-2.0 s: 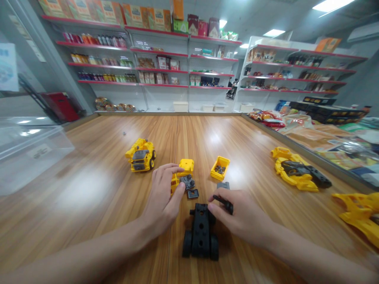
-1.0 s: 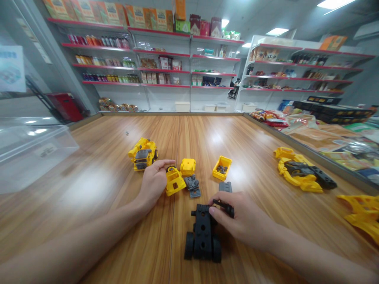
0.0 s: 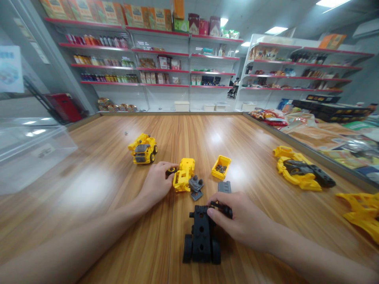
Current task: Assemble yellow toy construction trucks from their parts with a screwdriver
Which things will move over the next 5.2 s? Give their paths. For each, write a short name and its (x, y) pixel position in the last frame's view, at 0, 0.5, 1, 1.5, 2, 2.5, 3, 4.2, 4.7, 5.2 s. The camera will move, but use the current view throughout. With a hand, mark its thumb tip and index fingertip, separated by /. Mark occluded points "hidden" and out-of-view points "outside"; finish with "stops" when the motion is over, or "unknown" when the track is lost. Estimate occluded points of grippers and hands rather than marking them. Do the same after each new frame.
black toy truck chassis: (202, 235) (202, 234) (202, 237) (208, 205) (208, 205) (200, 206) (199, 206) (184, 230) (185, 220) (187, 234)
small black screwdriver: (221, 208) (222, 210) (225, 215) (235, 202) (235, 202) (230, 198) (226, 201) (218, 220) (217, 209) (224, 217)
black wheel with yellow hub: (172, 170) (179, 177) (188, 194) (190, 200) (193, 203) (194, 217) (196, 218) (190, 210) (188, 199) (201, 214)
left hand: (174, 173)/(179, 166) (182, 184)/(181, 169) (188, 206)/(193, 188) (190, 211)/(197, 193) (195, 222)/(199, 193) (201, 241)/(208, 194) (197, 231)/(208, 184) (195, 217)/(205, 215) (189, 215)/(203, 207) (202, 238)/(210, 214)
right hand: (211, 210)/(212, 218) (211, 215)/(210, 218) (217, 227)/(211, 219) (223, 209)/(218, 197) (224, 210)/(217, 196) (219, 201)/(212, 183) (215, 203)/(206, 184) (206, 234)/(208, 221) (214, 215)/(215, 216) (210, 221)/(215, 225)

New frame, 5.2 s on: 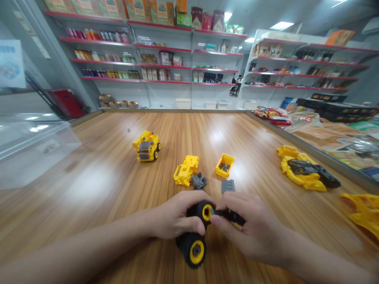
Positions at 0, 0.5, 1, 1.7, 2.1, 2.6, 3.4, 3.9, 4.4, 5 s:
black toy truck chassis: (192, 231) (193, 234) (191, 234) (190, 236) (191, 234) (193, 228) (196, 219) (193, 223) (195, 224) (195, 225)
small black screwdriver: (230, 215) (231, 212) (230, 210) (229, 217) (229, 216) (229, 208) (231, 203) (229, 205) (230, 207) (229, 209)
black wheel with yellow hub: (207, 212) (209, 213) (209, 215) (208, 216) (208, 214) (207, 207) (206, 199) (206, 202) (207, 204) (207, 206)
left hand: (209, 236)/(215, 212) (214, 229)/(218, 212) (210, 223)/(211, 219) (210, 229)/(211, 219) (211, 229)/(212, 219) (212, 219)/(213, 212) (209, 211)/(209, 200) (209, 211)/(212, 200) (209, 216)/(213, 199) (208, 215)/(212, 203)
right hand: (216, 219)/(220, 222) (213, 212)/(225, 227) (212, 210)/(228, 225) (214, 225)/(224, 229) (216, 224)/(220, 226) (214, 210)/(216, 214) (221, 203)/(212, 199) (222, 204)/(212, 200) (221, 207)/(214, 207) (220, 209)/(215, 210)

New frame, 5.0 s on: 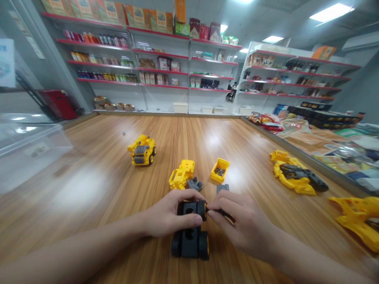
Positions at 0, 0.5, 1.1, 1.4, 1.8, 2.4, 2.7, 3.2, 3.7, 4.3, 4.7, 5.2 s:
black toy truck chassis: (189, 231) (187, 233) (185, 236) (185, 238) (186, 237) (185, 240) (183, 242) stops
small black screwdriver: (223, 214) (220, 216) (220, 221) (220, 222) (221, 219) (219, 223) (220, 225) (220, 227) (218, 229) (218, 228) (219, 230) (219, 227)
black wheel with yellow hub: (202, 211) (202, 213) (201, 217) (201, 220) (201, 217) (201, 221) stops
left hand: (203, 221)/(207, 208) (201, 216)/(208, 208) (200, 217)/(206, 212) (200, 220)/(206, 214) (199, 218)/(206, 210) (198, 225)/(204, 215) (198, 226)/(204, 217) (197, 225)/(203, 218) stops
right hand: (215, 214)/(210, 215) (213, 218)/(211, 223) (211, 221)/(213, 230) (209, 221)/(220, 239) (212, 224)/(213, 229) (211, 227)/(217, 234) (208, 225)/(215, 245) (211, 227)/(219, 238) (211, 230)/(214, 237) (211, 231)/(215, 237) (209, 231)/(220, 241) (206, 227)/(223, 242)

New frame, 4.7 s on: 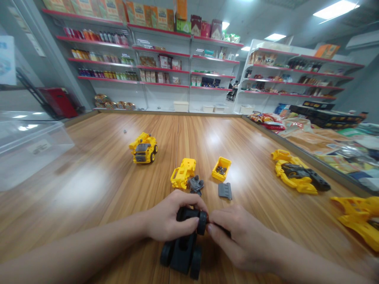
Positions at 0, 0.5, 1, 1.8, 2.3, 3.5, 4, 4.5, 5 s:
black toy truck chassis: (184, 241) (184, 241) (205, 214) (201, 212) (201, 216) (201, 215) (204, 218) (207, 220) (193, 226)
small black screwdriver: (221, 228) (222, 225) (233, 201) (227, 220) (222, 223) (230, 216) (228, 218) (236, 189) (231, 193)
black wheel with yellow hub: (203, 222) (203, 221) (198, 207) (202, 228) (202, 235) (196, 226) (194, 232) (195, 235) (178, 238)
left hand: (198, 225)/(205, 220) (200, 224)/(206, 219) (192, 215)/(197, 198) (195, 210)/(199, 200) (196, 215)/(202, 202) (193, 213)/(207, 198) (190, 209)/(204, 205) (195, 227)/(210, 215) (182, 179)/(178, 163)
right hand: (211, 229)/(223, 239) (209, 226)/(225, 240) (218, 199)/(229, 210) (207, 243)/(223, 227) (206, 248)/(214, 233) (215, 226)/(225, 219) (214, 226)/(215, 214) (229, 192)/(227, 188) (225, 197)/(222, 196)

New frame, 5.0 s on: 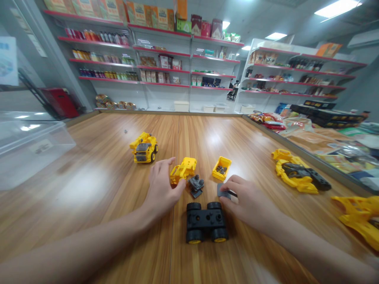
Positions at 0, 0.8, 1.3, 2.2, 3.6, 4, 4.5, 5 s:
small black screwdriver: (232, 192) (228, 197) (223, 205) (225, 200) (226, 208) (229, 205) (233, 202) (230, 194)
yellow truck cab shell: (179, 174) (180, 178) (190, 190) (187, 194) (198, 183) (203, 187) (204, 195) (196, 185)
gray cab seat insert: (196, 183) (196, 183) (196, 183) (206, 191) (202, 197) (206, 199) (206, 198) hidden
left hand: (182, 179)/(178, 162) (183, 171)/(186, 173) (193, 179)/(195, 188) (190, 186)/(195, 195) (197, 191)/(200, 179) (203, 205)/(204, 182) (201, 208)/(204, 189) (196, 194)/(195, 180)
right hand: (225, 196)/(222, 196) (222, 199)/(217, 196) (218, 206)/(209, 203) (215, 200)/(208, 189) (216, 204)/(206, 197) (216, 201)/(213, 204) (215, 200)/(227, 209) (218, 193)/(216, 184)

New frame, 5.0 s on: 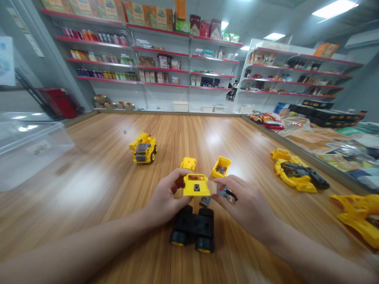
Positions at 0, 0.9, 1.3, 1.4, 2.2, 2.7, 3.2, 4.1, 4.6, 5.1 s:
small black screwdriver: (230, 194) (229, 190) (216, 204) (215, 205) (229, 192) (229, 198) (226, 201) (226, 202) (223, 201) (221, 202)
yellow truck cab shell: (196, 185) (191, 180) (191, 183) (192, 183) (196, 186) (199, 193) (198, 194) (196, 185) (198, 187) (198, 188)
small gray grille plate: (205, 202) (205, 202) (207, 202) (208, 203) (213, 187) (205, 194) (202, 196) (198, 186) (199, 188) (199, 190)
yellow dump bed holding screws: (221, 167) (223, 176) (224, 175) (224, 175) (224, 175) (224, 175) (224, 175) (213, 187) (212, 194) (214, 194)
right hand: (218, 193)/(215, 184) (226, 190)/(215, 187) (215, 206)/(207, 205) (216, 206)/(210, 207) (220, 192)/(212, 188) (214, 195)/(207, 191) (211, 198)/(204, 192) (226, 202)/(214, 203) (217, 200)/(209, 196) (215, 203)/(213, 204)

